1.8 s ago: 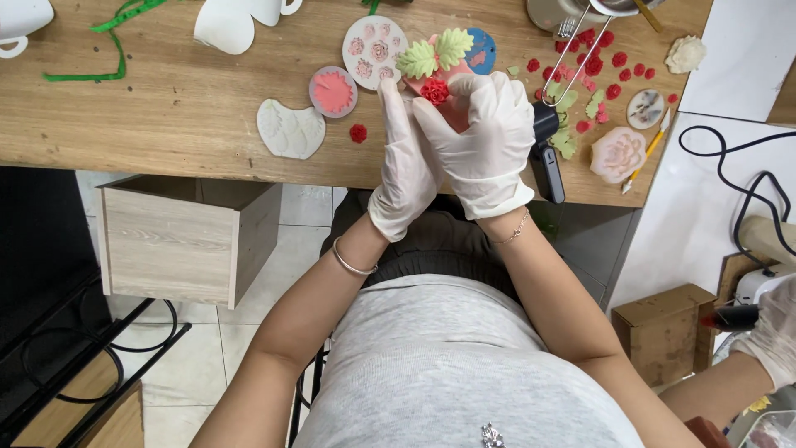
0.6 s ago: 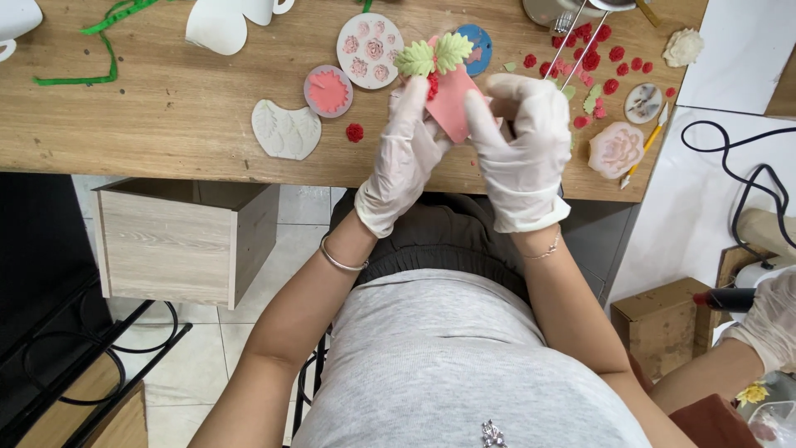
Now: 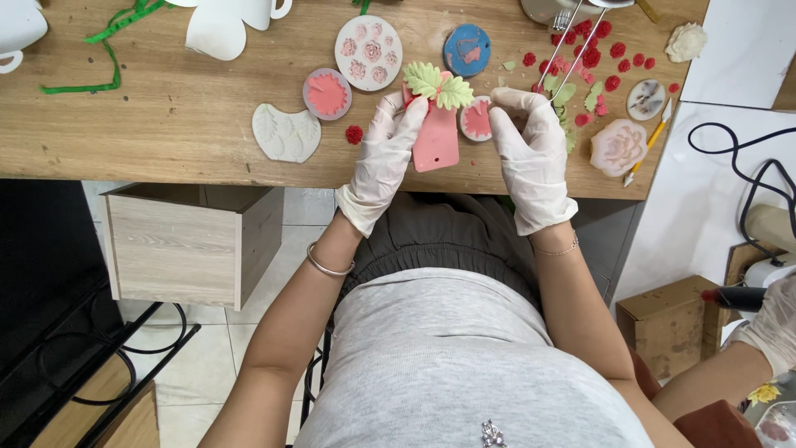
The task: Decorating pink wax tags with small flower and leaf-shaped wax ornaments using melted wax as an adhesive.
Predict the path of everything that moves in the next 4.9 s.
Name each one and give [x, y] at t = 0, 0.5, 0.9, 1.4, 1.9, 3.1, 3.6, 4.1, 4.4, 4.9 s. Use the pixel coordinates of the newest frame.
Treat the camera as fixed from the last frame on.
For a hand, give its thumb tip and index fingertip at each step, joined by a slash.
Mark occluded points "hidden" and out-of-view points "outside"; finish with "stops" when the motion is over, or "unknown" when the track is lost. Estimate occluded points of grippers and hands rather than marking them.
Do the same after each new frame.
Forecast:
pink wax tag with green leaves: [434, 124] [434, 126] [429, 126] [435, 128] [455, 123] [488, 67] [496, 72] [489, 72] [475, 89] [468, 96]
gold long-handled spoon: [647, 10] [647, 10] [647, 10] [647, 10] hidden [654, 19] [609, 35] [666, 24] outside outside
red wax rose: [419, 100] [413, 100] [408, 100] [423, 106] [435, 102] [461, 45] [471, 49] [463, 50] [453, 66] [448, 73]
red wax rose: [591, 57] [591, 57] [591, 57] [591, 57] [591, 57] [591, 57] [591, 57] [591, 57] [591, 57] [571, 64]
left hand: [419, 110]/[424, 94] [419, 107]/[425, 94] [412, 103]/[416, 87] [416, 98]/[428, 82] [380, 95]/[435, 80] [415, 37]/[455, 20] [423, 43]/[467, 25] [415, 43]/[462, 23] [401, 52]/[448, 45] [400, 55]/[445, 51]
right hand: [494, 113]/[498, 96] [502, 116]/[507, 99] [526, 139]/[522, 130] [661, 42]/[665, 33] outside outside [683, 6]/[647, 11] outside outside [575, 65]/[590, 58]

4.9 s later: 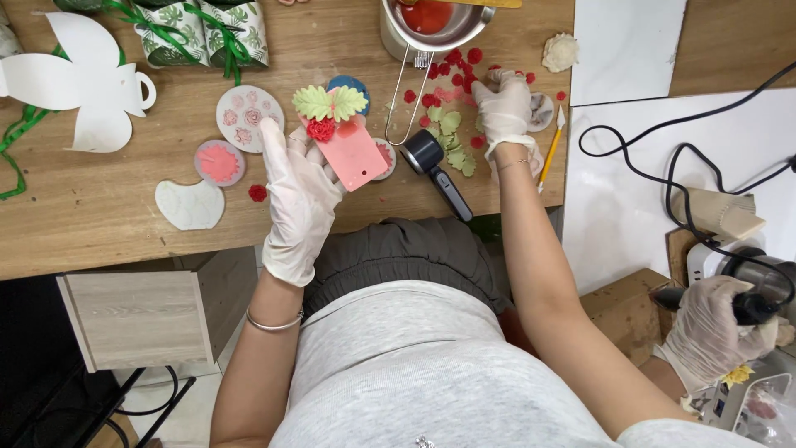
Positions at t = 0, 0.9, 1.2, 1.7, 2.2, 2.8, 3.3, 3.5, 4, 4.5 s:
pink wax tag with green leaves: [346, 144] [364, 136] [370, 139] [370, 141] [370, 144] [372, 152] [368, 159] [364, 164] [356, 170] [350, 176]
red wax rose: [321, 128] [348, 121] [355, 124] [355, 126] [349, 128] [354, 137] [347, 139] [343, 144] [335, 154] [328, 160]
red wax rose: [470, 83] [379, 125] [376, 129] [378, 129] [377, 133] hidden hidden hidden hidden hidden
left hand: [257, 128]/[321, 106] [298, 120]/[353, 94] [303, 122]/[357, 101] [310, 120]/[362, 99] [359, 141]/[354, 110] [377, 145]/[362, 122] [370, 150]/[356, 127] [364, 154]/[352, 131] [357, 162]/[344, 140] [349, 168]/[337, 146]
right hand: [478, 82]/[493, 72] [375, 138]/[390, 115] [373, 136]/[388, 118] [376, 134]/[391, 117] [376, 153]/[396, 123] [453, 136]/[454, 123] [541, 95]/[541, 87] [564, 65]/[566, 56] outside outside

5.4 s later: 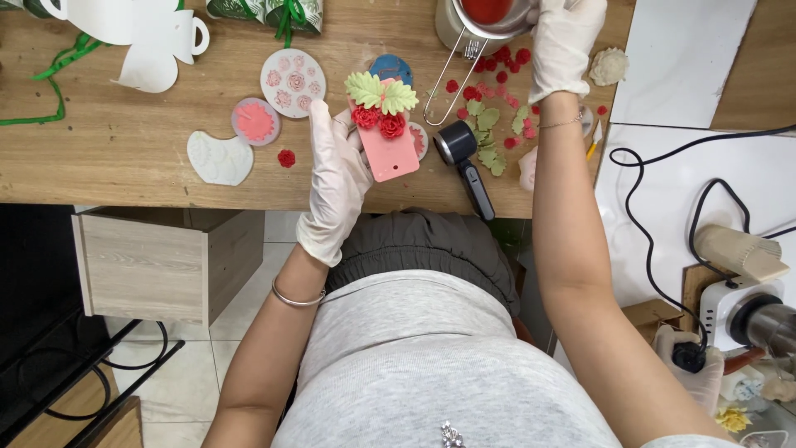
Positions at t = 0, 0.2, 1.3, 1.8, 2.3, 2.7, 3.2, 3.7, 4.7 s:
pink wax tag with green leaves: [387, 134] [382, 128] [405, 80] [408, 85] [408, 93] [397, 96] [404, 101] [411, 99] [430, 108]
gold long-handled spoon: hidden [550, 0] [486, 86] [478, 94] [510, 41] [531, 8] stops
red wax rose: [366, 117] [361, 112] [380, 63] [385, 68] [384, 78] [372, 77] [377, 80] [383, 78] [411, 91]
red wax rose: [392, 126] [387, 119] [408, 64] [412, 71] [410, 81] [399, 80] [404, 86] [411, 84] [438, 95]
red wax rose: [522, 56] [522, 56] [522, 56] [522, 56] [522, 56] [522, 56] [515, 64] [524, 65] [423, 114]
left hand: [310, 108]/[372, 92] [311, 106]/[360, 88] [324, 67]/[383, 36] [331, 71]/[381, 45] [329, 78]/[379, 60] [315, 73]/[373, 56] [319, 74]/[379, 58] [326, 69]/[389, 56] [363, 85]/[414, 59]
right hand: outside outside [548, 68]/[521, 71] [530, 77]/[505, 76] outside/[595, 2] [629, 20]/[606, 13] [501, 76]/[524, 48] [521, 75]/[526, 49] [417, 127]/[447, 116]

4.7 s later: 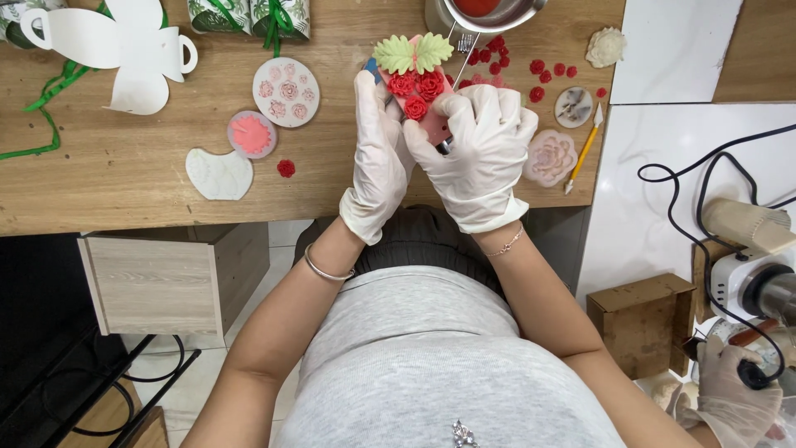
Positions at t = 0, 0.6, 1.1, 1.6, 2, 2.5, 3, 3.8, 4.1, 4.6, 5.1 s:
pink wax tag with green leaves: [423, 100] [424, 97] [427, 98] [425, 99] [425, 98] [424, 101] [427, 108] [408, 118] [406, 118] [407, 119] [401, 112]
red wax rose: [402, 83] [404, 88] [410, 90] [412, 89] [412, 89] [412, 91] [400, 84] [392, 102] [387, 102] [390, 102] [384, 97]
red wax rose: [430, 86] [432, 91] [434, 95] [431, 95] [429, 96] [428, 99] [430, 96] [414, 111] [410, 110] [413, 110] [408, 105]
red wax rose: [415, 107] [409, 109] [407, 112] hidden hidden hidden [417, 114] [394, 125] [388, 125] stops
left hand: [351, 80]/[404, 50] [354, 81]/[409, 50] [383, 97]/[397, 75] [389, 94]/[401, 79] [392, 89]/[404, 80] [393, 90]/[402, 80] [404, 93]/[407, 72] [366, 93]/[381, 85] [359, 89]/[381, 81] [361, 91]/[382, 85] [354, 91]/[374, 75]
right hand: [410, 121]/[441, 108] [417, 131]/[411, 104] [416, 131]/[410, 105] [414, 134]/[410, 106] [415, 136]/[406, 110] [415, 139]/[406, 113] [531, 75]/[559, 35] [555, 44]/[580, 6] [549, 51]/[566, 28] outside outside

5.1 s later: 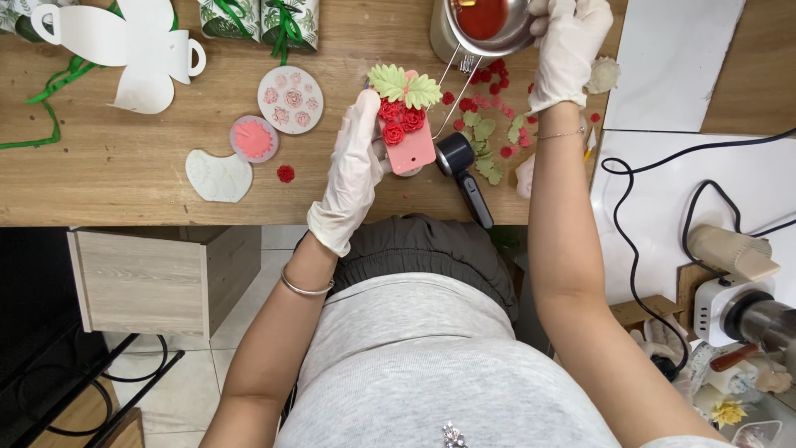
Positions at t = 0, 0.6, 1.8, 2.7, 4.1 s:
pink wax tag with green leaves: [405, 126] [391, 118] [355, 137] [355, 126] [348, 132]
gold long-handled spoon: [470, 3] [532, 14] [509, 13] stops
steel wax melting pot with wire handle: [491, 17] [491, 17] [490, 3] outside [444, 18]
red wax rose: [391, 111] [372, 102] [328, 122] [325, 110] [319, 116]
red wax rose: [413, 119] [395, 110] [357, 126] [354, 113] [349, 121]
red wax rose: [393, 133] [377, 126] [341, 146] [341, 134] [333, 142]
left hand: [363, 105]/[381, 89] [343, 101]/[356, 84] [298, 118]/[328, 100] [289, 102]/[328, 87] [284, 107]/[322, 82]
right hand: outside [601, 6]/[589, 2] [452, 55]/[449, 46] [537, 7]/outside [499, 31]/[509, 41]

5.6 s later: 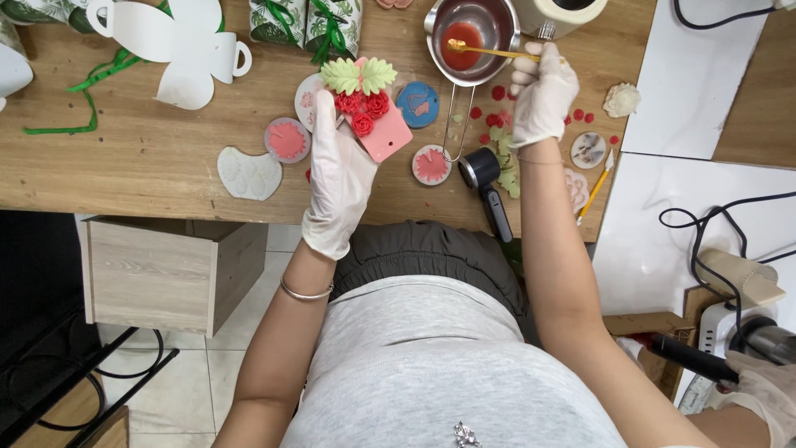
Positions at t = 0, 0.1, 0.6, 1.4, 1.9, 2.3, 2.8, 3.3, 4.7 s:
pink wax tag with green leaves: [374, 117] [374, 112] [387, 104] [387, 104] [384, 107] [396, 108] [397, 118] [401, 111] [407, 119]
gold long-handled spoon: [501, 52] [504, 54] [476, 100] [477, 109] [490, 59] [470, 52] stops
red wax rose: [348, 102] [348, 98] [360, 88] [356, 84] [354, 91] [367, 91] [370, 100] [376, 96] [390, 100]
red wax rose: [376, 105] [375, 99] [385, 88] [383, 82] [383, 91] [394, 93] [398, 104] [400, 96] [414, 102]
red wax rose: [362, 124] [362, 120] [373, 110] [371, 106] [369, 115] [380, 115] [384, 124] [386, 118] [398, 122]
red wax rose: hidden hidden hidden hidden hidden [514, 79] [515, 81] [451, 121] [423, 126]
left hand: [316, 98]/[359, 64] [316, 94]/[358, 60] [330, 87]/[377, 57] [326, 84]/[375, 65] [318, 93]/[361, 55] [336, 84]/[366, 55] [341, 97]/[380, 71] [348, 95]/[385, 63] [358, 97]/[396, 61]
right hand: [555, 44]/[533, 48] [569, 46]/[541, 49] [535, 84]/[508, 88] [526, 109]/[503, 108] [520, 53]/[504, 56] [553, 93]/[553, 92] [509, 97]/[516, 65] [438, 132]/[460, 101] [418, 144]/[435, 105]

